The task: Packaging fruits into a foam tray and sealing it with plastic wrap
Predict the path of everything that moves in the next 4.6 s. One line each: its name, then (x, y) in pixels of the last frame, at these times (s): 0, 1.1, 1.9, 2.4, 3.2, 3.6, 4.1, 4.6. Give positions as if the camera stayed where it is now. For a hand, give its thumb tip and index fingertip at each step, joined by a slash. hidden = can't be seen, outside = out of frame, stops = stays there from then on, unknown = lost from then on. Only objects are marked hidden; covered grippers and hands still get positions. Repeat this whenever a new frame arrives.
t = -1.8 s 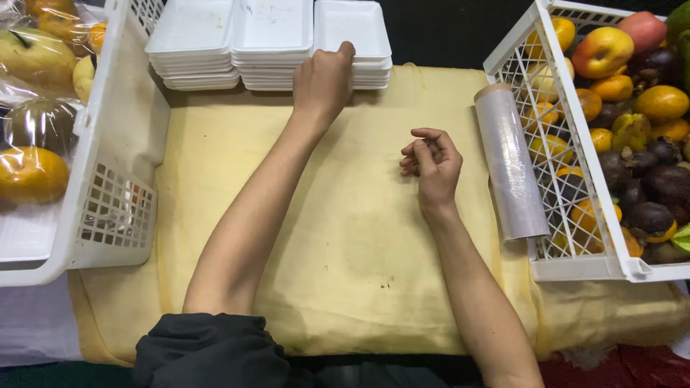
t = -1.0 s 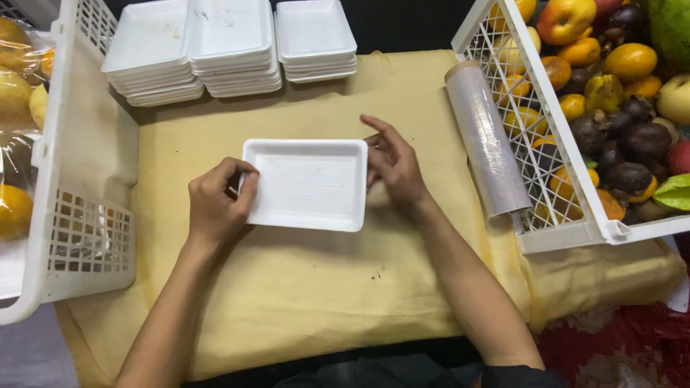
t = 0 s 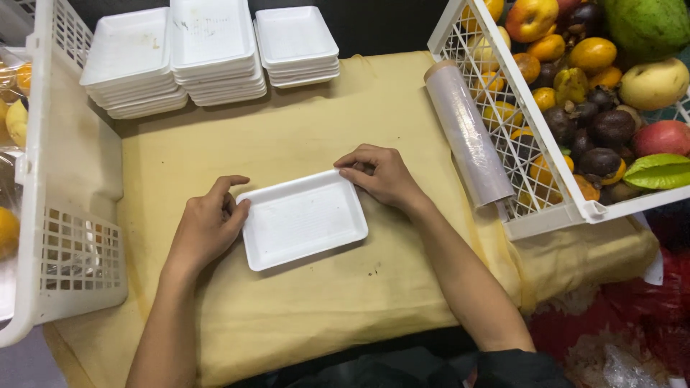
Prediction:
smooth dark mangosteen: (612, 127) hidden (454, 147) (268, 182) (256, 211) (258, 206) (262, 212) (261, 214)
left hand: (242, 205)/(244, 183) (260, 207)/(261, 185) (420, 191)/(423, 125) (284, 192)/(263, 154) (265, 227)/(258, 191) (264, 232)/(258, 187) (268, 234)/(263, 189) (285, 220)/(269, 173)
right hand: (343, 172)/(338, 165) (585, 130)/(617, 113) (473, 172)/(472, 113) (367, 188)/(364, 154) (334, 235)/(321, 213) (334, 236)/(320, 215) (509, 128)/(508, 110) (545, 123)/(565, 102)

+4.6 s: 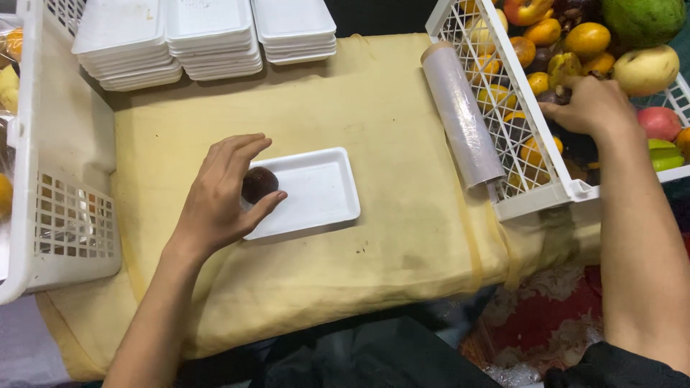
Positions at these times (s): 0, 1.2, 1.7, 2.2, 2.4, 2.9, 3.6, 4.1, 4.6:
mangosteen with brown stem cap: (552, 105) (292, 199) (268, 215) stops
greenish-yellow tangerine: hidden hidden hidden hidden hidden hidden (576, 24) (381, 121) (298, 165)
left hand: (282, 192)/(267, 143) (253, 197)/(261, 161) (250, 184)/(255, 158) (253, 191)/(261, 163) (252, 188)/(260, 164) (341, 177)/(351, 138) (471, 136)/(474, 92) (387, 143)/(388, 91) (280, 156)/(283, 137)
right hand: (539, 105)/(560, 85) (298, 221)/(283, 174) (277, 233)/(263, 195) (299, 221)/(290, 187) (423, 146)/(424, 109) (531, 71)/(542, 35) (604, 21)/(591, 35) (399, 116)/(382, 102) (297, 189)/(301, 136)

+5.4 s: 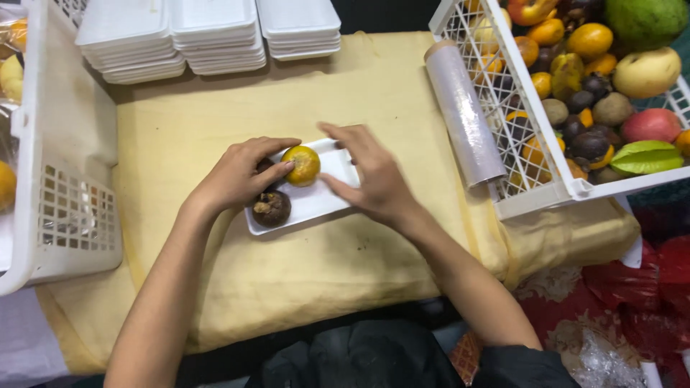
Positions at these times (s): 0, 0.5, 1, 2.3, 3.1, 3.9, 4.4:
small orange tangerine: hidden hidden (566, 135) (334, 189) (319, 198) stops
roll of plastic wrap: (465, 114) (465, 114) (465, 114) (465, 114) (457, 114) (425, 115) (364, 124)
left hand: (291, 166)/(298, 143) (294, 166)/(306, 144) (349, 162)/(364, 135) (313, 180)/(314, 151) (303, 180)/(305, 144) (339, 145)/(336, 113) (320, 72)/(316, 76)
right hand: (320, 175)/(321, 126) (553, 129)/(560, 104) (556, 129)/(562, 112) (340, 205)/(336, 165) (449, 134)/(477, 101) (438, 134)/(456, 106) (395, 172)/(399, 127)

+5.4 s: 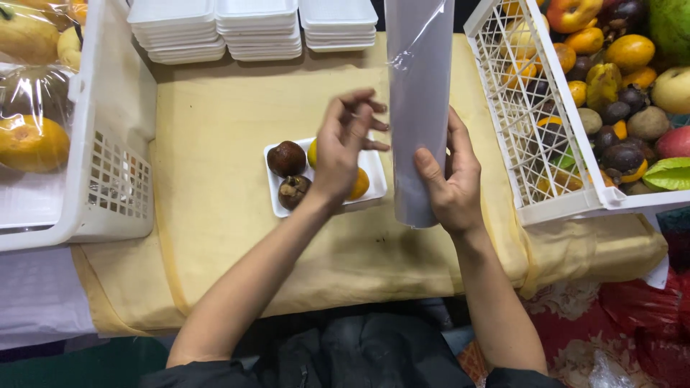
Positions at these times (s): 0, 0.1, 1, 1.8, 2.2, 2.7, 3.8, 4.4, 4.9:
roll of plastic wrap: (419, 102) (422, 102) (445, 97) (455, 90) (456, 94) (444, 92) (439, 107) (425, 115) (426, 119)
left hand: (366, 109)/(370, 94) (393, 132)/(383, 111) (404, 167)/(399, 163) (404, 188)/(397, 168) (387, 180)/(386, 183) (387, 194)/(382, 188) (320, 114)/(317, 129) (278, 128)/(278, 132) (236, 135)/(248, 104)
right hand: (424, 145)/(443, 98) (424, 142)/(445, 97) (439, 120)/(458, 83) (456, 104)/(471, 67) (462, 102)/(467, 73) (454, 111)/(475, 67) (414, 151)/(430, 115) (429, 150)/(424, 104) (424, 146)/(426, 115)

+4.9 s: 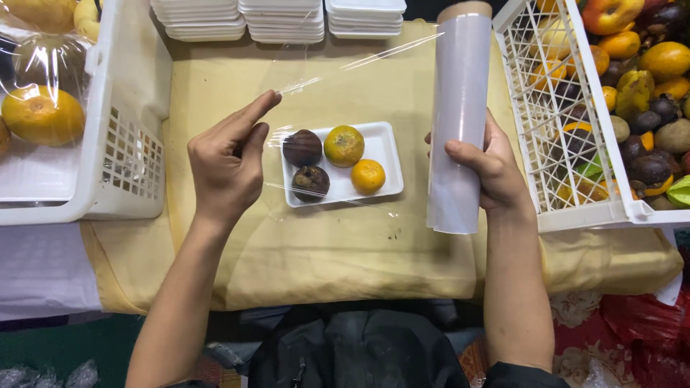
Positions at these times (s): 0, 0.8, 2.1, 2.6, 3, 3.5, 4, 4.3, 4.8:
roll of plastic wrap: (459, 119) (431, 123) (388, 119) (388, 119) (393, 115) (404, 127) (407, 128) (432, 120) (463, 120)
left hand: (259, 123)/(274, 91) (234, 147)/(237, 117) (370, 209)/(373, 215) (348, 206)/(351, 215) (335, 209)/(335, 218) (352, 231)/(364, 226) (258, 157)/(239, 150) (198, 128)/(176, 132) (186, 134)/(197, 124)
right hand: (451, 147)/(454, 113) (427, 122)/(428, 109) (384, 113)/(383, 100) (382, 115)/(383, 97) (384, 116)/(391, 79) (394, 123)/(406, 79) (405, 124)/(411, 81) (442, 122)/(439, 72) (452, 139)/(461, 104)

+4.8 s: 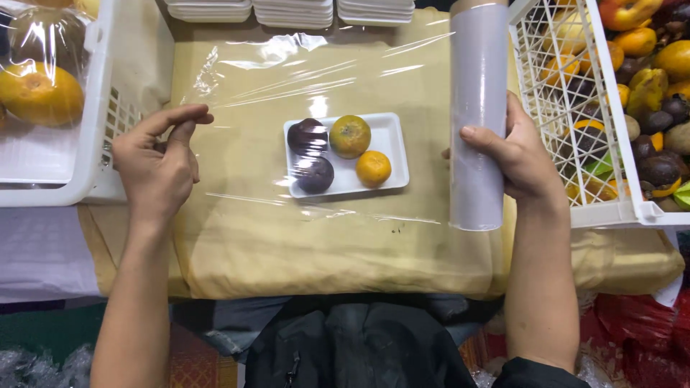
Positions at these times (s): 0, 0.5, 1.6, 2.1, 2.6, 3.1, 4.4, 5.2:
roll of plastic wrap: (478, 113) (498, 107) (474, 108) (469, 107) (462, 107) (468, 104) (513, 105) (532, 120)
left hand: (190, 118)/(202, 108) (198, 136)/(210, 121) (282, 166)/(282, 147) (435, 215)/(449, 217) (415, 200)/(419, 209) (395, 197)/(398, 204) (188, 130)/(202, 135) (180, 128)/(198, 120)
right hand: (465, 132)/(475, 97) (492, 138)/(491, 102) (476, 127)/(471, 96) (470, 125)/(464, 96) (460, 123)/(461, 88) (462, 116)/(496, 70) (507, 125)/(539, 70) (533, 117)/(558, 89)

